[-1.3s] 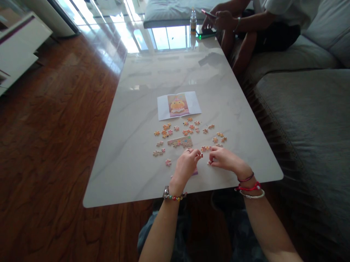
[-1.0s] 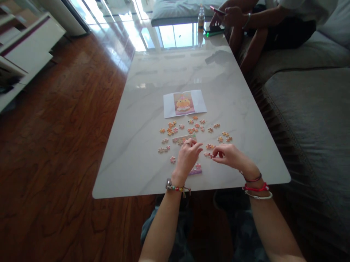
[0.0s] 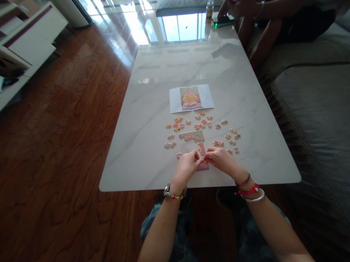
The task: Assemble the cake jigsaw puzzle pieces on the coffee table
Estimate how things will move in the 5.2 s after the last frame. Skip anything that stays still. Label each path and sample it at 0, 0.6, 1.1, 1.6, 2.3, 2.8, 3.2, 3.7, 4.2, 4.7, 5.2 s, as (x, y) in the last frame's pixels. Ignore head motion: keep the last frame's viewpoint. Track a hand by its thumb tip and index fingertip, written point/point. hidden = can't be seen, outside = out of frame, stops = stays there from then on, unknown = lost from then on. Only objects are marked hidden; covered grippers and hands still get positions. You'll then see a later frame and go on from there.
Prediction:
pink-orange joined puzzle strip: (201, 148) (201, 148) (201, 147) (200, 149) (197, 153) (198, 154) (200, 153) stops
left hand: (203, 160)/(199, 162) (202, 160)/(199, 157) (202, 161)/(200, 160) (203, 166)/(201, 165) (203, 172)/(203, 163) (203, 172)/(203, 165) (204, 171)/(203, 163) (205, 171)/(203, 165) (204, 172)/(204, 158) (204, 171)/(204, 158) (208, 160)/(205, 158)
right hand: (206, 159)/(206, 163) (211, 165)/(205, 164) (204, 152)/(199, 147) (204, 154)/(200, 147) (203, 154)/(203, 155) (200, 155)/(198, 150) (205, 154)/(204, 156) (205, 155)/(204, 150) (205, 154)/(204, 154) (204, 153)/(201, 148) (204, 147)/(204, 149)

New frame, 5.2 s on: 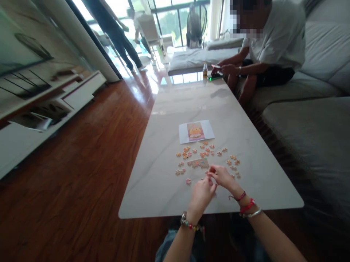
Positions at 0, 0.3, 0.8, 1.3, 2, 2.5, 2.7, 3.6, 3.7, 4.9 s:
left hand: (214, 183)/(211, 181) (201, 153)/(199, 155) (196, 148)/(195, 150) (198, 146)/(196, 148) (205, 186)/(204, 188) (198, 149)/(197, 150) (197, 141)/(196, 143) (214, 196)/(210, 185) (220, 197)/(213, 181) (222, 194)/(213, 177)
right hand: (210, 170)/(209, 173) (216, 149)/(218, 152) (216, 144)/(218, 147) (215, 142)/(217, 145) (222, 177)/(225, 181) (210, 144)/(212, 147) (208, 138)/(209, 141) (224, 175)/(226, 178) (220, 168)/(220, 169) (207, 159)/(203, 158)

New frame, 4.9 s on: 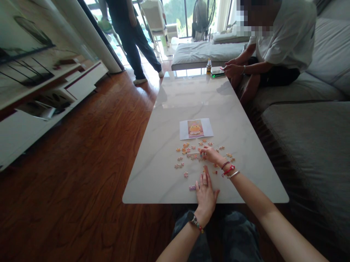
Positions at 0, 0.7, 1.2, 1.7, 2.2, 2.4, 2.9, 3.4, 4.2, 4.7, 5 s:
small pale patterned puzzle piece: hidden hidden hidden hidden hidden (182, 159) (206, 168) (198, 164) hidden hidden hidden
left hand: (216, 190)/(209, 174) (218, 190)/(210, 174) (176, 169)/(174, 164) (176, 170)/(175, 169) (180, 160)/(179, 158) (181, 160)/(182, 161) (206, 171)/(205, 171) (199, 167)/(199, 166) (179, 162)/(179, 158) (183, 166)/(183, 165) (183, 165)/(183, 165)
right hand: (205, 156)/(201, 155) (204, 158)/(200, 157) (210, 163)/(208, 163) (212, 168)/(211, 168) (209, 172)/(207, 172) (209, 172)/(208, 172) (206, 170)/(206, 170) (199, 168)/(198, 167) (228, 169)/(226, 168) (242, 166)/(239, 166) (230, 165)/(229, 165)

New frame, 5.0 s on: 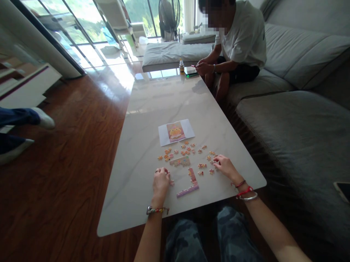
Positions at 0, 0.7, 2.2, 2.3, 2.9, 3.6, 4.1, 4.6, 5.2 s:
small yellow-orange puzzle piece: hidden hidden hidden hidden hidden hidden hidden (211, 156) (201, 162)
left hand: (168, 174)/(168, 173) (180, 177)/(180, 173) (186, 169)/(188, 168) (186, 168)/(188, 168) (187, 169)/(187, 167) (195, 183)/(194, 172) (194, 182)/(193, 171) stops
right hand: (214, 163)/(213, 163) (217, 170)/(217, 170) (192, 165)/(190, 168) (192, 165)/(190, 168) (193, 166)/(191, 167) (217, 163)/(216, 163) (210, 158)/(209, 158) (212, 161)/(210, 159) (203, 163)/(202, 163)

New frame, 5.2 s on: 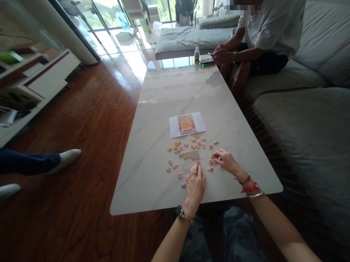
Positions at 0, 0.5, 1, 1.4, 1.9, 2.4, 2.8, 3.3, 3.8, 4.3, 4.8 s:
small yellow-orange puzzle piece: (212, 158) (199, 161) (199, 161) (198, 161) (199, 161) hidden hidden hidden hidden hidden hidden
left hand: (202, 177)/(201, 165) (203, 178)/(202, 165) (203, 177)/(203, 165) (202, 176)/(202, 165) (201, 176)/(200, 164) (201, 176)/(200, 166) (200, 175)/(200, 165) (192, 166)/(198, 158) (191, 166)/(197, 158) (195, 172)/(201, 163) (196, 172)/(201, 163)
right hand: (213, 159)/(212, 159) (200, 162)/(199, 163) (200, 161)/(199, 163) (202, 163)/(200, 166) (202, 165)/(199, 166) (203, 167)/(200, 166) stops

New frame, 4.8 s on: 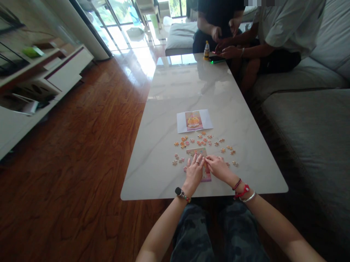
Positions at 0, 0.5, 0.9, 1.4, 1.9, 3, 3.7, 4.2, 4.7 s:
left hand: (201, 167)/(207, 159) (209, 173)/(208, 161) (210, 174)/(208, 162) (211, 174)/(208, 163) (212, 172)/(209, 163) (207, 180)/(204, 168) (208, 179)/(203, 166) (208, 179)/(200, 165) (208, 177)/(207, 164)
right hand: (208, 164)/(205, 162) (204, 152)/(199, 145) (205, 149)/(204, 150) (205, 151)/(202, 150) (204, 151)/(202, 150) (205, 169)/(202, 158) (206, 171)/(204, 158) (212, 163)/(212, 151) (209, 162)/(204, 161)

